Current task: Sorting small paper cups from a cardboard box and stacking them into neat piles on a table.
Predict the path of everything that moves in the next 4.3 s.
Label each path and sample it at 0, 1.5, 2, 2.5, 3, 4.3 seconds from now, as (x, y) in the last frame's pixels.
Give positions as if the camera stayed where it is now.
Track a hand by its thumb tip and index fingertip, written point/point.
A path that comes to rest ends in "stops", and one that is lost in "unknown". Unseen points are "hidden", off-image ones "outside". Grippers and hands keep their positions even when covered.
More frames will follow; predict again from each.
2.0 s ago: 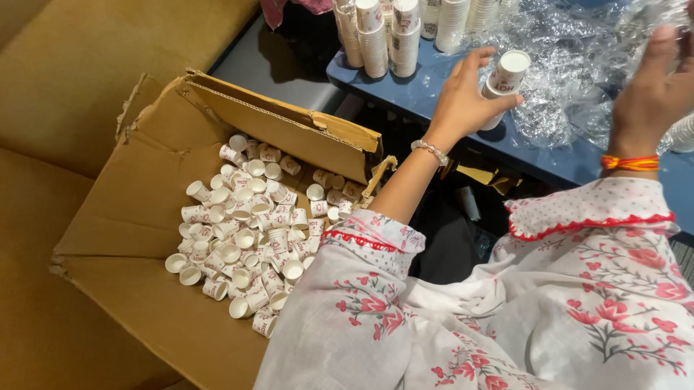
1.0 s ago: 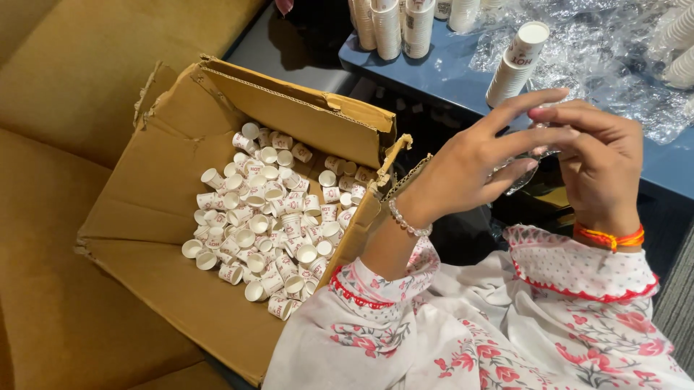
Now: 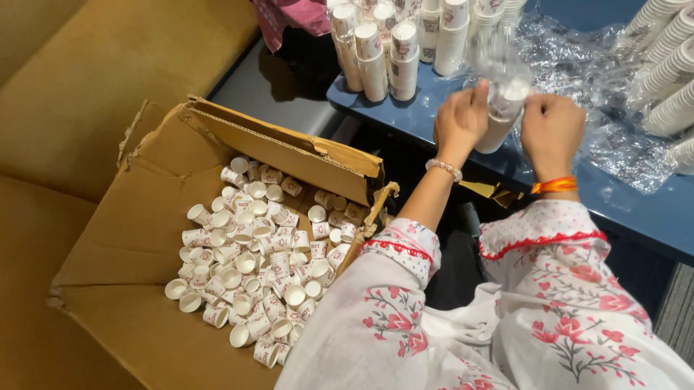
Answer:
tall stack of white paper cups: (501, 115) (503, 308) (614, 374) (615, 376) outside hidden
clear plastic sleeve: (502, 78) (499, 302) (589, 358) (586, 364) outside hidden
left hand: (487, 81)/(482, 102) (527, 218)/(517, 226) (647, 298)/(608, 307) (634, 306)/(608, 312) (568, 239)/(567, 230) (236, 191)/(236, 191)
right hand: (533, 94)/(534, 110) (531, 227)/(536, 230) (622, 350)/(638, 337) (648, 358)/(661, 338) outside (293, 259)/(301, 258)

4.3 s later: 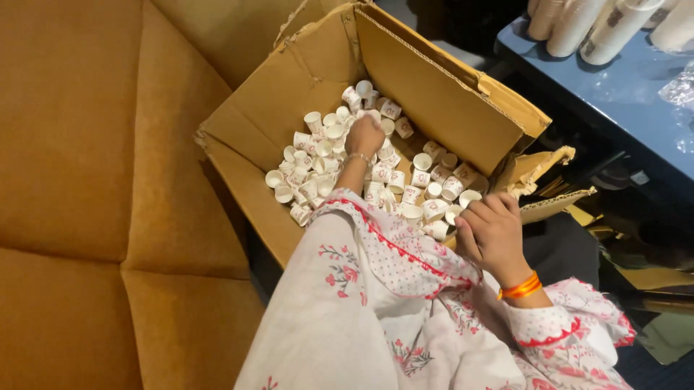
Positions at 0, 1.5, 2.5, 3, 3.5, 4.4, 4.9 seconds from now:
tall stack of white paper cups: hidden (482, 153) (538, 219) (536, 229) (501, 220) (489, 256) (514, 191)
left hand: (378, 127)/(376, 126) (481, 148)/(493, 139) (390, 200)/(376, 178) (384, 189)/(379, 178) (471, 230)/(497, 192) (491, 271)/(505, 220) (503, 208)/(500, 173)
right hand: (456, 219)/(462, 222) (461, 192)/(523, 142) (551, 232)/(552, 208) (543, 241)/(543, 212) (496, 234)/(501, 204) (479, 271)/(489, 232) (427, 280)/(449, 226)

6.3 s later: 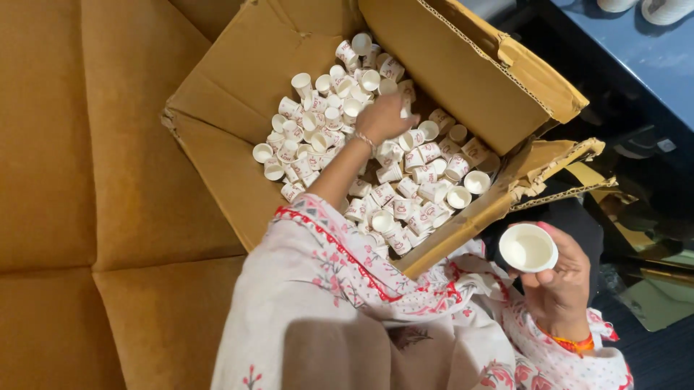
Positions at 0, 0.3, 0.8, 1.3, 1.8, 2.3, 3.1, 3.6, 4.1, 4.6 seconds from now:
tall stack of white paper cups: (528, 249) (528, 241) (609, 243) (619, 254) (631, 241) (595, 250) (561, 240) (544, 231) (606, 243) (594, 234)
left hand: (419, 121)/(401, 106) (401, 132)/(401, 125) (604, 248)/(660, 172) (402, 168)/(389, 160) (559, 157)/(573, 138) (539, 102)/(562, 99) (398, 170)/(393, 143) (406, 139)/(398, 132) (596, 228)/(575, 201) (593, 221)/(570, 207)
right hand: (544, 274)/(540, 230) (532, 264)/(542, 224) (578, 256)/(619, 227) (622, 283)/(625, 247) (618, 269)/(654, 229) (612, 284)/(611, 235) (576, 268)/(569, 231) (556, 256)/(561, 217) (604, 262)/(612, 229) (615, 265)/(596, 227)

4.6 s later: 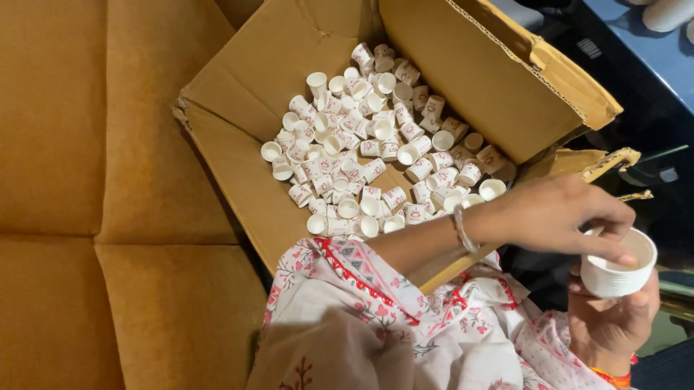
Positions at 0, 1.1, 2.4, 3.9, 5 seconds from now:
tall stack of white paper cups: (618, 263) (677, 272) outside outside outside
left hand: (620, 250)/(594, 235) (584, 257)/(630, 202) outside outside outside
right hand: (637, 298)/(617, 256) (682, 301)/(692, 266) outside outside outside

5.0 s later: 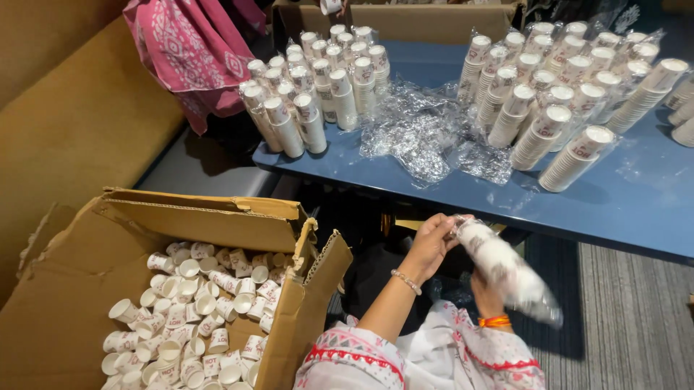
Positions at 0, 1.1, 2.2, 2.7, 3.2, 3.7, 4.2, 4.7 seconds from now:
tall stack of white paper cups: (501, 265) (476, 311) hidden hidden hidden hidden hidden hidden
clear plastic sleeve: (507, 272) (474, 314) hidden hidden hidden hidden hidden hidden
left hand: (453, 218)/(454, 228) (490, 266)/(484, 268) (520, 218)/(527, 202) (188, 282)/(184, 276) (204, 302)/(194, 290) (211, 297)/(211, 294) (231, 292)/(219, 273) (293, 287)/(280, 282)
right hand: (493, 244)/(494, 243) (500, 272)/(513, 251) unknown

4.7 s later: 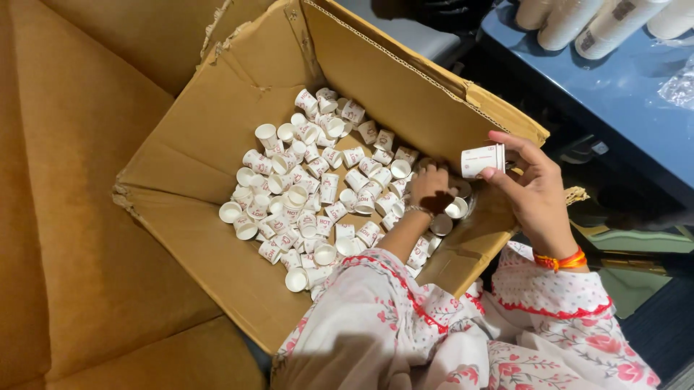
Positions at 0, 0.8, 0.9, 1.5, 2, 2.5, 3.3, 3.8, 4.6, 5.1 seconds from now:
short stack of white paper cups: (484, 161) (477, 172) (473, 173) (480, 183) (475, 172) (469, 180) (464, 168) (463, 168) (463, 193) (461, 186)
left hand: (456, 191)/(441, 178) (452, 157)/(456, 148) (448, 165)/(449, 155) (378, 188)/(360, 169) (462, 152)/(461, 145) (344, 124)/(332, 111) (377, 148)/(368, 132) (415, 187)/(430, 140) (336, 139)/(319, 131) (334, 149)/(324, 148)
right hand: (483, 172)/(489, 135) (470, 188)/(482, 148) (470, 191)/(478, 151) (468, 197)/(471, 163) (474, 180)/(488, 148) (465, 194)/(468, 165) (460, 181)/(466, 153) (459, 184)/(469, 154) (461, 206)/(456, 183) (461, 199)/(458, 175)

